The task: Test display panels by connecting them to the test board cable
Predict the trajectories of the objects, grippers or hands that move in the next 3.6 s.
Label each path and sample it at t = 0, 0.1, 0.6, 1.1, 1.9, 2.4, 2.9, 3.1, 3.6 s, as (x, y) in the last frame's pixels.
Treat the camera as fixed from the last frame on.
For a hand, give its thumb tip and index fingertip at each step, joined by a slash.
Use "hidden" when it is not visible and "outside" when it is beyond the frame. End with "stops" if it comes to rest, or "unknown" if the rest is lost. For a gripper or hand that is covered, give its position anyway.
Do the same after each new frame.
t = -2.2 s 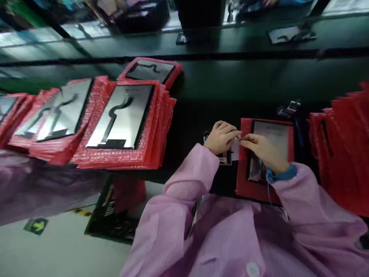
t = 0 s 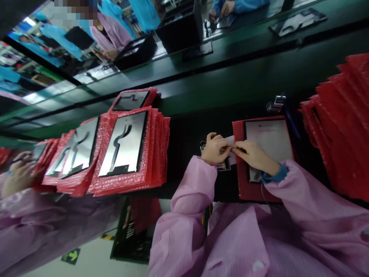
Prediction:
display panel on red bubble sleeve: (265, 152) (265, 152) (270, 156) (269, 154) (264, 157) (108, 139) (120, 149) stops
left hand: (229, 147)/(227, 151) (227, 144)/(226, 148) (256, 178)/(251, 163) (257, 183)/(254, 167) (239, 184)/(225, 160) (84, 158)/(83, 156) (134, 191)/(126, 194) (168, 181)/(160, 185) (164, 186)/(151, 191)
right hand: (232, 149)/(236, 154) (233, 149)/(237, 154) (279, 122)/(276, 120) (275, 118)/(275, 120) unknown

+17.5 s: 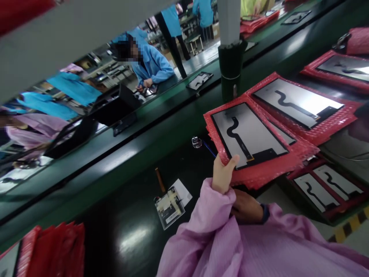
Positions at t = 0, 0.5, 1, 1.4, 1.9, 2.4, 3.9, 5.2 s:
display panel on red bubble sleeve: (248, 137) (204, 192) (203, 184) (199, 186) stops
blue pen: (210, 149) (210, 149) (210, 149) (212, 153) (224, 215) (217, 202) hidden (220, 212)
left hand: (240, 154)/(232, 153) (199, 216)/(196, 208) (203, 211)/(197, 203) (200, 210)/(194, 203) (212, 232)/(225, 230) (191, 219)/(195, 215) (195, 215)/(195, 213) (218, 233)/(222, 225)
right hand: (227, 207)/(217, 205) (223, 197)/(217, 191) (207, 170)/(207, 162) (214, 158)/(215, 157) (214, 214)/(225, 223) (207, 198)/(211, 197) unknown

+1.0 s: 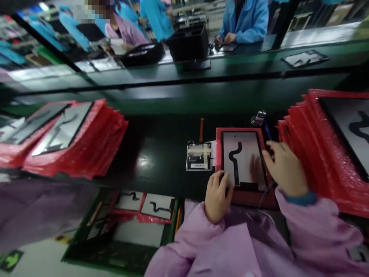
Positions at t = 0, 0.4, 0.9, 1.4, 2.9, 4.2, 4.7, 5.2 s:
blue pen: (269, 134) (273, 140) (273, 203) (271, 187) hidden (293, 197) (278, 195) (276, 140)
left hand: (231, 184)/(230, 173) (231, 181)/(228, 171) (249, 208)/(248, 215) (223, 180)/(222, 181) (224, 181)/(222, 180) (255, 213)/(254, 210) (254, 204)/(246, 182) (257, 206)/(258, 201)
right hand: (265, 151)/(265, 144) (270, 146)/(272, 146) (251, 195)/(257, 210) (253, 175)/(255, 177) unknown

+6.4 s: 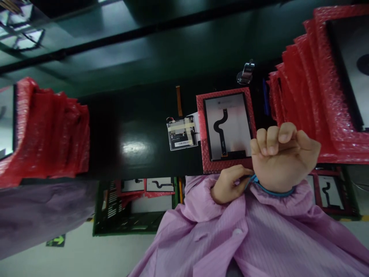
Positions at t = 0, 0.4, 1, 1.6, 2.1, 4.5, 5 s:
left hand: (253, 178)/(256, 179) (254, 184)/(259, 187) (244, 166)/(251, 167) (262, 176)/(261, 166) (254, 166)/(262, 160) (263, 185)/(261, 194) (264, 183)/(255, 193)
right hand: (301, 125)/(284, 148) (285, 122)/(278, 145) (297, 106)/(278, 131) (267, 107)/(266, 118) (286, 102)/(278, 117) unknown

